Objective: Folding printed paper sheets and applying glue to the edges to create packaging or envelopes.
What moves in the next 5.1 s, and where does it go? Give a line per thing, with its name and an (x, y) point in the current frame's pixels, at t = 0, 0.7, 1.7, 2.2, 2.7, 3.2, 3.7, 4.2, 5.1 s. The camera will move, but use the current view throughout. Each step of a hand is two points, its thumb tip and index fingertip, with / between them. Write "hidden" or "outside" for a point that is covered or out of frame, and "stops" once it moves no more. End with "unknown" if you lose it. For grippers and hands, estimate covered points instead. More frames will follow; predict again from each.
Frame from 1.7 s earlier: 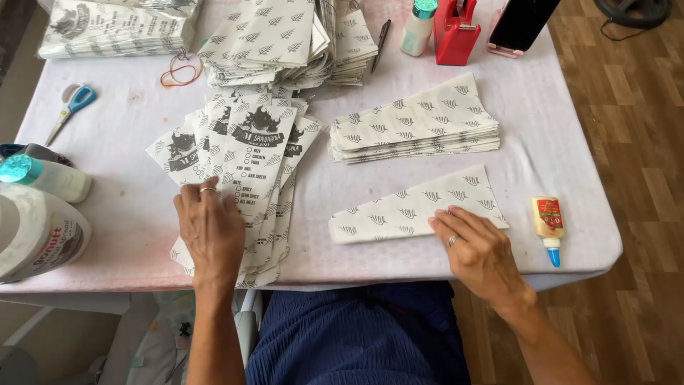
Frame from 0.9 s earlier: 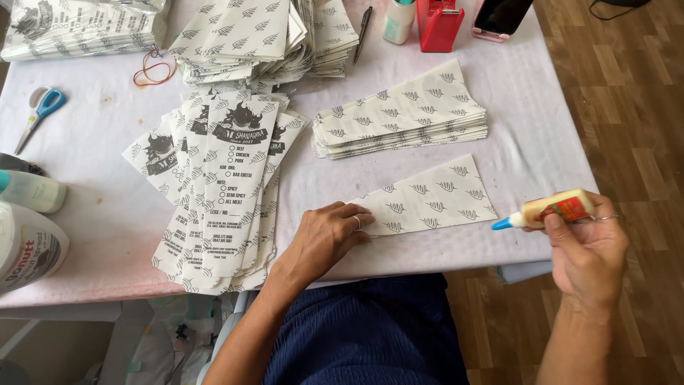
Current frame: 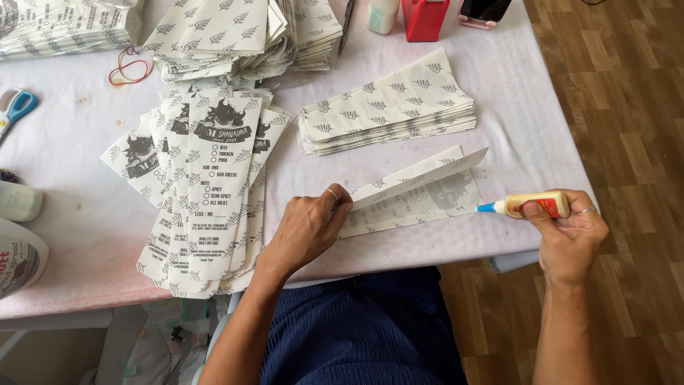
glue bottle with blue tip: (528, 205) (355, 222) (526, 189) (526, 189) (526, 189) (524, 183) (554, 195) (450, 209) (531, 200)
printed paper sleeve: (402, 196) (398, 184) (397, 199) (394, 199) (273, 196) (215, 193) stops
printed paper sleeve: (389, 102) (389, 102) (389, 102) (389, 102) (399, 132) (398, 197) stops
left hand: (346, 208)/(344, 206) (339, 192)/(340, 194) (348, 256)/(361, 229) (409, 278)/(403, 214) (235, 207)/(230, 190) (311, 204)/(317, 192) (358, 214)/(364, 218) (358, 200)/(356, 203) (361, 199)/(353, 202)
right hand: (527, 201)/(546, 198) (350, 227)/(358, 214) (447, 250)/(462, 200) (446, 151)/(450, 132) (432, 151)/(414, 153) (530, 196)/(553, 173) (547, 204)/(561, 185) (430, 213)/(446, 191) (520, 198)/(547, 203)

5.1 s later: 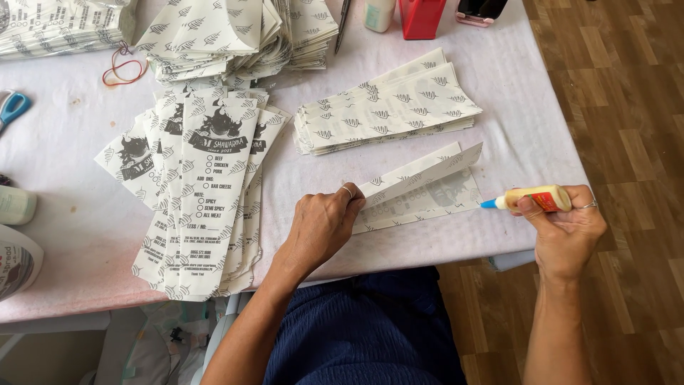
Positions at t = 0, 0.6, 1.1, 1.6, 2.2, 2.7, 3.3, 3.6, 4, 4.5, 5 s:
glue bottle with blue tip: (531, 200) (392, 222) (524, 188) (532, 190) (532, 190) (532, 190) (532, 190) (529, 187) (539, 198) (457, 212) (514, 212)
printed paper sleeve: (400, 194) (405, 189) (397, 198) (398, 198) (397, 200) (398, 233) (218, 187) (229, 199) stops
printed paper sleeve: (391, 109) (391, 109) (391, 109) (391, 109) (391, 109) (389, 108) (393, 196) (399, 196) stops
left hand: (359, 199)/(351, 202) (357, 195)/(356, 196) (370, 225)/(369, 209) (389, 255)/(387, 216) (415, 272)/(386, 211) (361, 271)/(382, 241) (197, 213)/(183, 194) (351, 220)/(349, 200) (364, 211)/(368, 209) (356, 198)/(356, 198) (354, 195)/(354, 197)
right hand: (520, 197)/(547, 202) (374, 228)/(389, 220) (526, 177)/(545, 173) (383, 279)/(390, 219) (396, 264)/(386, 197) (439, 134)/(435, 110) (450, 225)/(419, 215) (534, 193)/(560, 169) (543, 203)/(551, 191) (446, 212)/(460, 202) (504, 209)/(522, 201)

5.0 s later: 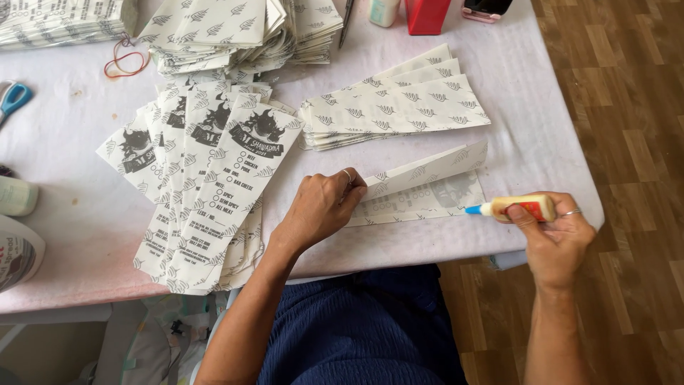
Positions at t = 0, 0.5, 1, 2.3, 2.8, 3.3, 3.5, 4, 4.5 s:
glue bottle with blue tip: (517, 209) (350, 216) (530, 188) (530, 188) (530, 188) (530, 188) (530, 188) (530, 188) (552, 184)
printed paper sleeve: (405, 188) (404, 176) (401, 195) (402, 193) (405, 192) (403, 212) (393, 248) (213, 188) (213, 194)
printed paper sleeve: (400, 109) (400, 109) (400, 109) (400, 109) (400, 109) (397, 109) (407, 117) (407, 197) (413, 194)
left hand: (357, 189)/(356, 191) (354, 179)/(355, 181) (376, 223)/(378, 198) (376, 224)/(364, 197) (381, 220)/(344, 176) (405, 272)/(409, 206) (377, 271)/(400, 238) (194, 195)/(169, 165) (376, 221)/(378, 203)
right hand: (507, 205)/(526, 198) (349, 219)/(356, 208) (534, 178)/(543, 154) (436, 189)/(457, 141) (431, 190)/(456, 143) (429, 142)/(408, 109) (443, 134)/(411, 121) (491, 197)/(490, 173) (549, 185)/(561, 173)

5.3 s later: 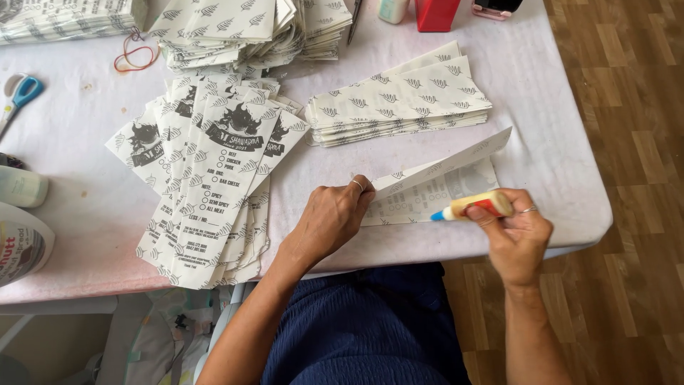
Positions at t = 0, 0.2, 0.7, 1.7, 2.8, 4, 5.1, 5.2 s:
glue bottle with blue tip: (477, 207) (531, 208) (536, 210) (545, 187) stops
left hand: (364, 193)/(364, 194) (366, 192)/(361, 194) (366, 189)/(360, 194) (372, 224)/(375, 214) (359, 231)/(370, 219) (372, 233)/(381, 229) (358, 220)/(375, 185) (379, 214)/(377, 187)
right hand: (467, 207)/(482, 198) (529, 202)/(548, 203) (535, 205)/(556, 208) (546, 180)/(553, 162) (471, 216)/(466, 217) (419, 214)/(416, 200) (431, 219)/(444, 156) (433, 219)/(446, 156)

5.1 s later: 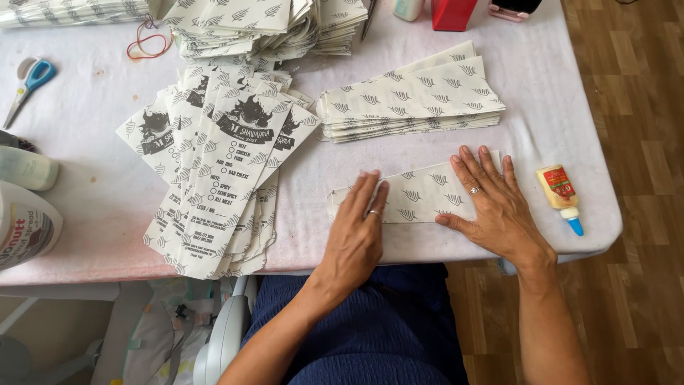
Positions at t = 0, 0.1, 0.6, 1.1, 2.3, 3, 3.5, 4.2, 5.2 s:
glue bottle with blue tip: (559, 192) (559, 192) (559, 192) (559, 192) (559, 192) (572, 194) (515, 204) (559, 202) (419, 195)
printed paper sleeve: (418, 195) (420, 195) (427, 192) (425, 195) (232, 169) stops
printed paper sleeve: (416, 94) (416, 94) (416, 94) (416, 94) (419, 161) (424, 184) (429, 184) (424, 181) (426, 170)
left hand: (365, 216)/(384, 182) (386, 211)/(385, 184) (388, 216)/(390, 185) (384, 216)/(393, 185) (208, 181)/(189, 151) (363, 215)/(379, 205) (376, 201)/(373, 206) (373, 193)/(367, 199) (363, 180)/(364, 182)
right hand: (438, 219)/(455, 156) (441, 218)/(457, 156) (389, 266)/(400, 179) (418, 255)/(447, 180) (462, 179)/(426, 164) (570, 195)/(579, 190) (509, 207)/(533, 194) (557, 197)/(575, 201) (420, 195)/(432, 184)

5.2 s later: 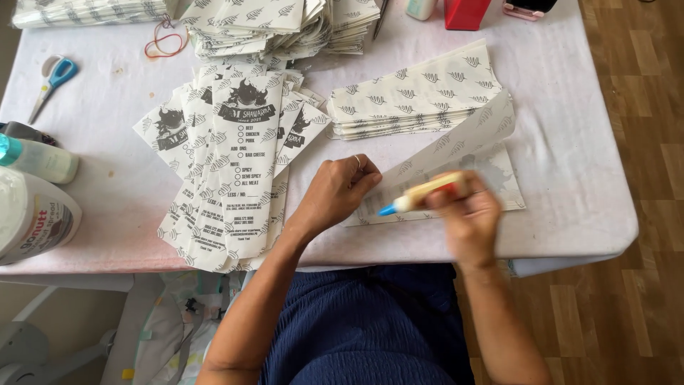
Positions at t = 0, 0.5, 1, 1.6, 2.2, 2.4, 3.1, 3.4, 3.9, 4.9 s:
glue bottle with blue tip: (431, 194) (560, 199) (569, 195) stops
printed paper sleeve: (438, 168) (426, 184) (421, 181) (421, 181) (420, 183) (419, 182) (421, 180) (419, 182) (422, 182) (414, 204)
left hand: (374, 177)/(376, 179) (379, 211)/(379, 193) (355, 203)/(364, 198) (354, 201)/(373, 201) (399, 199)/(391, 191) (400, 197)/(407, 176) (424, 188)/(420, 166) (345, 198)/(337, 171) (395, 209)/(385, 166) (396, 267)/(391, 241)
right hand: (431, 193)/(444, 183) (564, 183)/(569, 173) (483, 207)/(473, 208) (476, 210)/(452, 206) (428, 201)/(439, 197) (425, 202)/(423, 169) (437, 207)/(467, 144) (439, 208)/(469, 143) (433, 210)/(464, 146) (472, 120)/(479, 97)

